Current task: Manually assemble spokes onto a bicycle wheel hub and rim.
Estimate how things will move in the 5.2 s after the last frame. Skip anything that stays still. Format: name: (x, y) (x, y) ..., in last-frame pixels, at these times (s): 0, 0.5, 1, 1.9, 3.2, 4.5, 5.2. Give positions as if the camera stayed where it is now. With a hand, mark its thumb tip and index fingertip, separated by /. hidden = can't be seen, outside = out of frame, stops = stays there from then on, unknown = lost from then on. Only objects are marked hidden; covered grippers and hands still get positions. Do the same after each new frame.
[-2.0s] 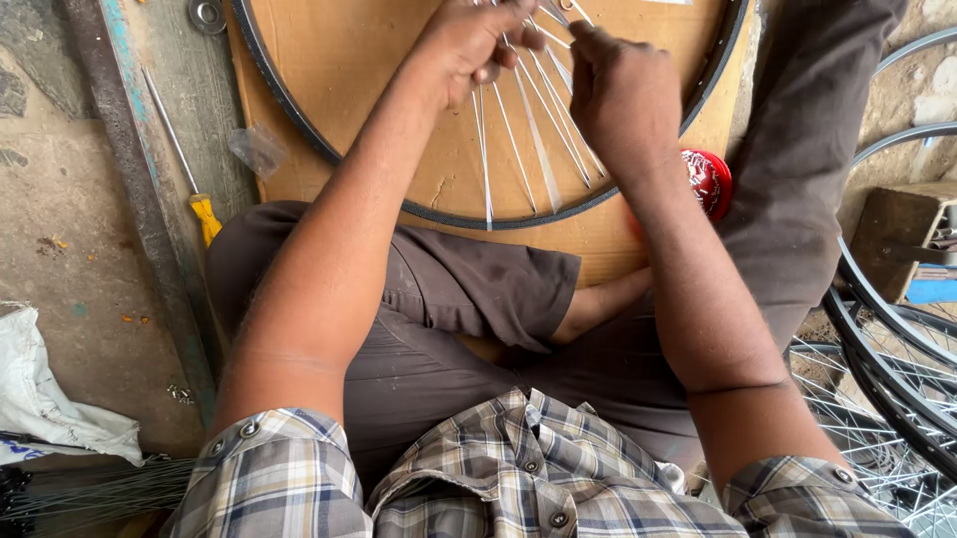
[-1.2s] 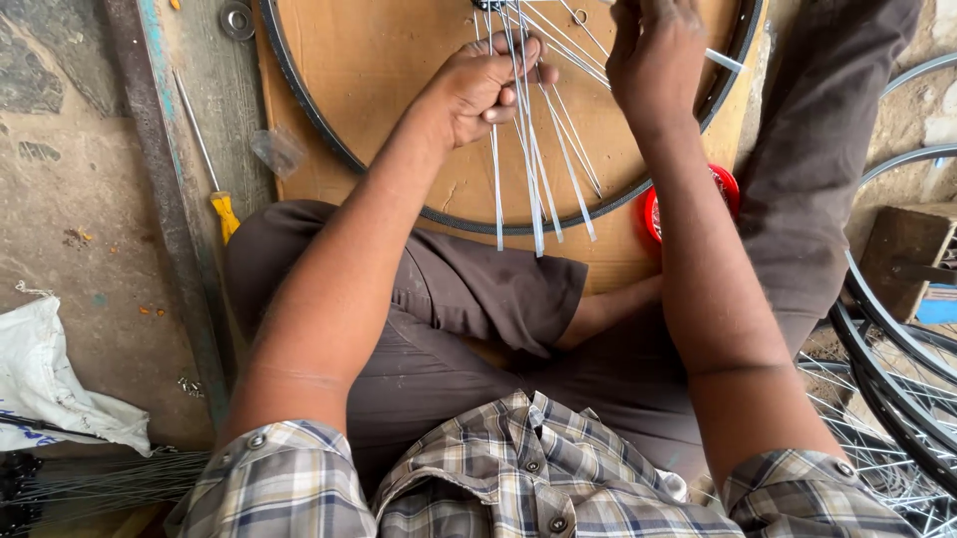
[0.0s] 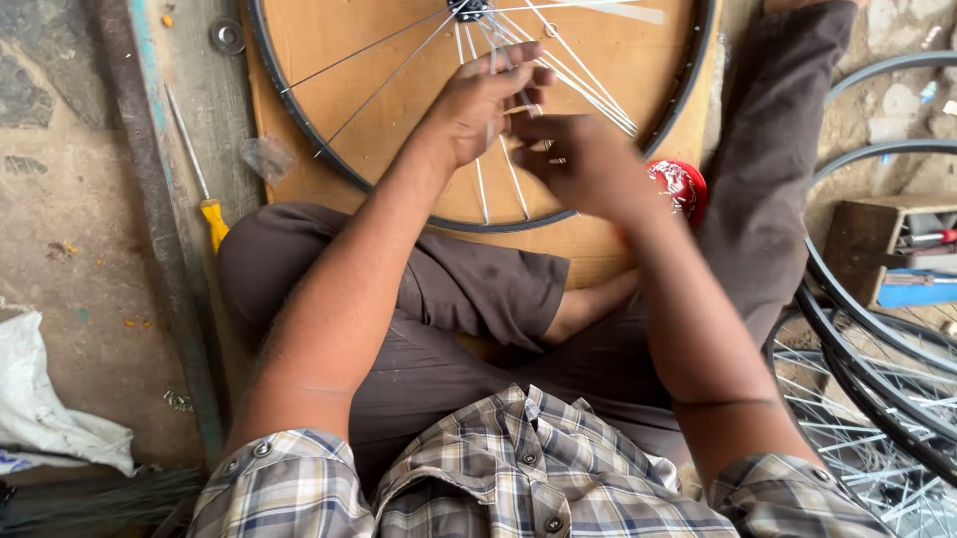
black bicycle rim: (493, 227) (499, 223) (504, 232) (526, 209) (515, 206) stops
wheel hub with silver spokes: (470, 7) (477, 11) (480, 11) (557, 123) (582, 125) (590, 137) (589, 136)
left hand: (528, 68)/(542, 52) (564, 148)/(573, 133) (586, 150)/(592, 156) (576, 142)/(573, 140) (573, 114)/(581, 116) (583, 123)/(581, 136) (588, 131)/(591, 138)
right hand: (521, 153)/(513, 122) (666, 125)/(677, 137) (667, 108)/(652, 147) (836, 144)/(757, 165) (815, 174)/(785, 189) (772, 76)/(750, 116) (763, 61)/(713, 114)

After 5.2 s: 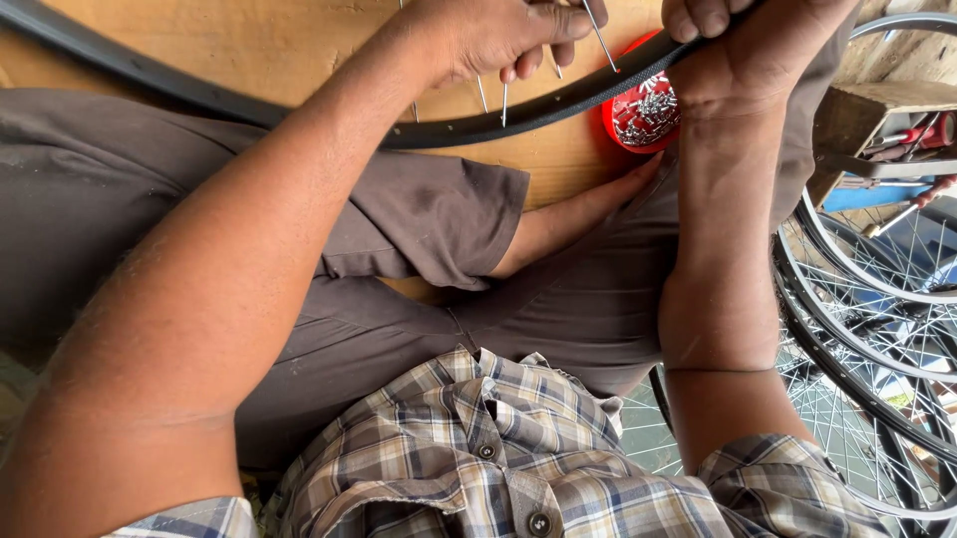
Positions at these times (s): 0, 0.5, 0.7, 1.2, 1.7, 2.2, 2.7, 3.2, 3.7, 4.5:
black bicycle rim: (478, 127) (472, 135) (471, 129) (468, 115) (455, 112) (459, 110) (461, 104) (459, 104) (473, 103) (470, 96)
wheel hub with silver spokes: (592, 22) (589, 29) (586, 28) (541, 48) outside outside outside outside outside outside
left hand: (596, 17)/(592, 25) (591, 22)/(590, 29) (592, 25)/(591, 31) outside/(566, 5) outside/(603, 7) outside/(612, 6) outside outside outside/(617, 9) outside/(610, 6)
right hand: outside/(761, 11) outside/(762, 22) outside/(747, 11) (709, 21)/(698, 58) (606, 94)/(611, 93) (654, 72)/(648, 58) (654, 72)/(634, 81) (708, 55)/(668, 87) (644, 70)/(621, 90) (632, 106)/(639, 97)

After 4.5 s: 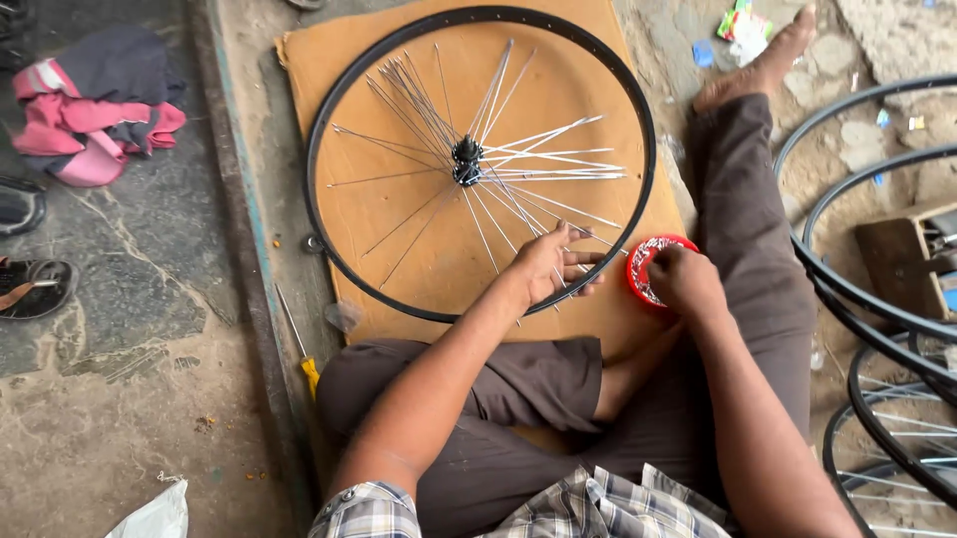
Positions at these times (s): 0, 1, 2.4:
right hand: (643, 271)/(649, 266) (579, 285)/(576, 285) (575, 283)/(562, 299)

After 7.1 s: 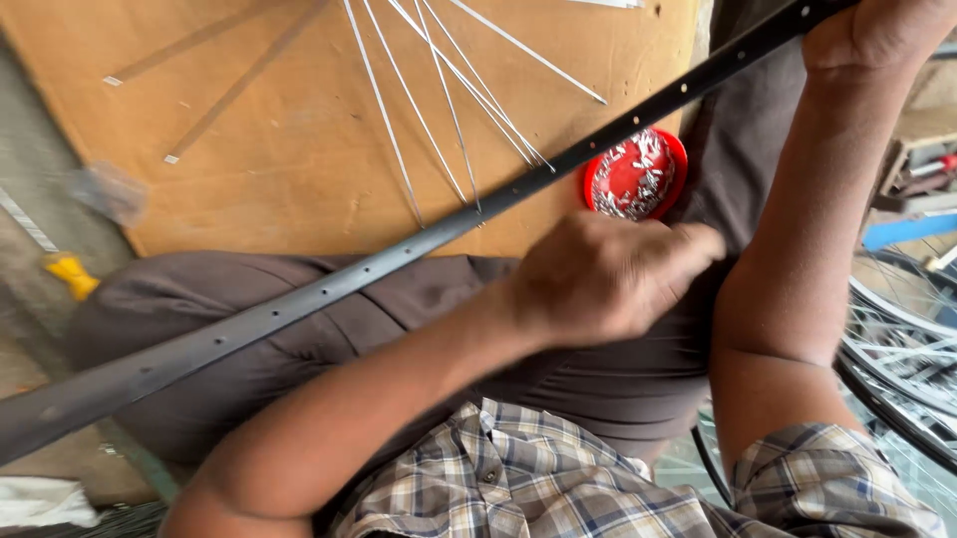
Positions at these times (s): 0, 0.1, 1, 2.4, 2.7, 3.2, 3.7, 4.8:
black bicycle rim: hidden hidden (493, 219) (490, 221) (514, 224) (511, 205) (507, 206) (509, 240)
wheel hub with silver spokes: (426, 45) (426, 45) (426, 45) outside outside outside outside (466, 79)
left hand: (686, 258)/(699, 246) (725, 284)/(757, 270) outside (579, 179)/(579, 169) (587, 160)/(594, 168) (578, 147)/(593, 155) (576, 149)/(590, 157) (499, 311)/(501, 282)

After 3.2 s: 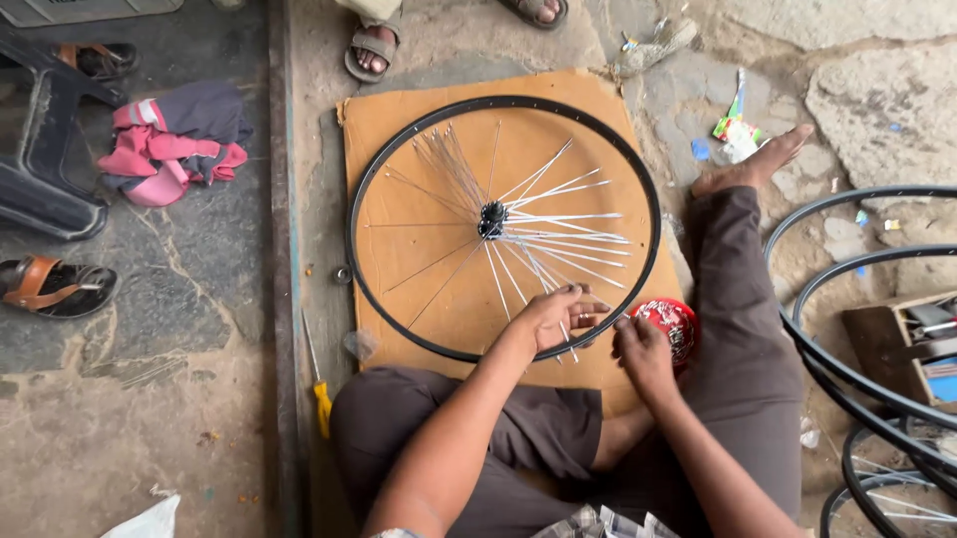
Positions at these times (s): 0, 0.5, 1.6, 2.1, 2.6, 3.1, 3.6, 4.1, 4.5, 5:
black bicycle rim: (553, 351) (549, 350) (548, 358) (524, 376) (550, 377) (532, 381) stops
wheel hub with silver spokes: (492, 220) (490, 216) (492, 239) (504, 239) (494, 229) (494, 230) (494, 238) (486, 236) (489, 229) (489, 239)
left hand: (578, 289)/(590, 293) (577, 291)/(588, 295) (535, 382)/(533, 361) (484, 389)/(490, 380) (546, 281)/(538, 283) (552, 277)/(556, 279) (552, 282)/(557, 282) (528, 276)/(545, 276) (557, 296)/(563, 286) (558, 296)/(565, 283)
right hand: (624, 325)/(617, 333) (581, 352)/(578, 359) (591, 365)/(571, 345) (557, 378)/(549, 366) (520, 406)/(506, 381) (564, 260)/(562, 249) (574, 234)/(573, 231) (588, 306)/(567, 315) (611, 243)/(580, 300) (663, 225)/(623, 291)

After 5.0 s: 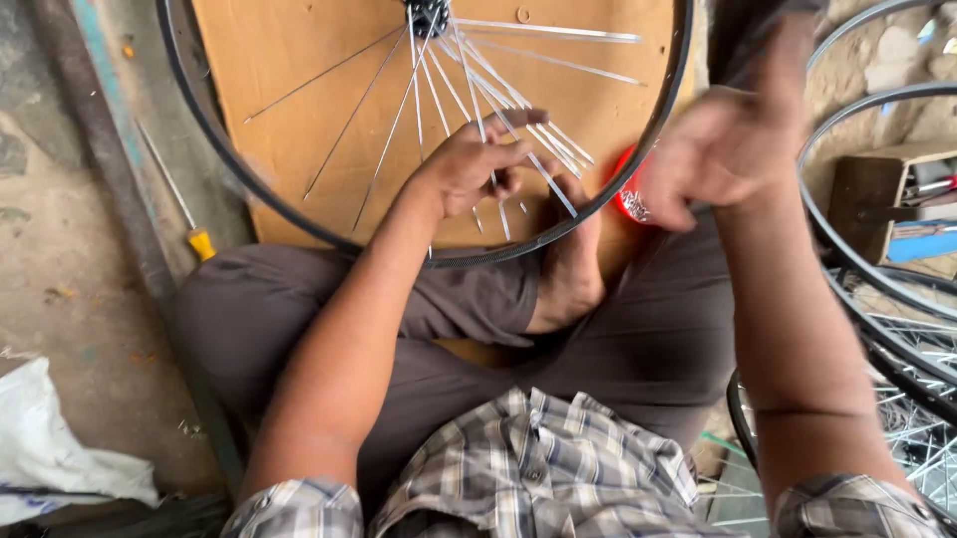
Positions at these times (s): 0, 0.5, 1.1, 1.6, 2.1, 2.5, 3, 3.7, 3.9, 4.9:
black bicycle rim: (471, 259) (471, 259) (471, 259) (471, 259) (471, 259) (471, 259) (471, 259) (547, 209) stops
wheel hub with silver spokes: (428, 13) (449, 16) outside outside outside outside (452, 102) (458, 120) (457, 114) (455, 106)
left hand: (531, 141)/(546, 115) (538, 149)/(554, 133) (535, 123)/(541, 82) (539, 145)/(550, 130) (534, 152)/(537, 144) (539, 157)/(544, 146) (515, 141)/(524, 140) (538, 161)/(545, 157) stops
right hand: (754, 51)/(637, 160) (558, 83)/(572, 126) (660, 141)/(667, 122) (666, 139)/(665, 131) (509, 39)/outside (505, 23)/outside (597, 200)/(590, 196) (566, 193)/(578, 182) (558, 195)/(571, 179) (558, 196)/(580, 180)

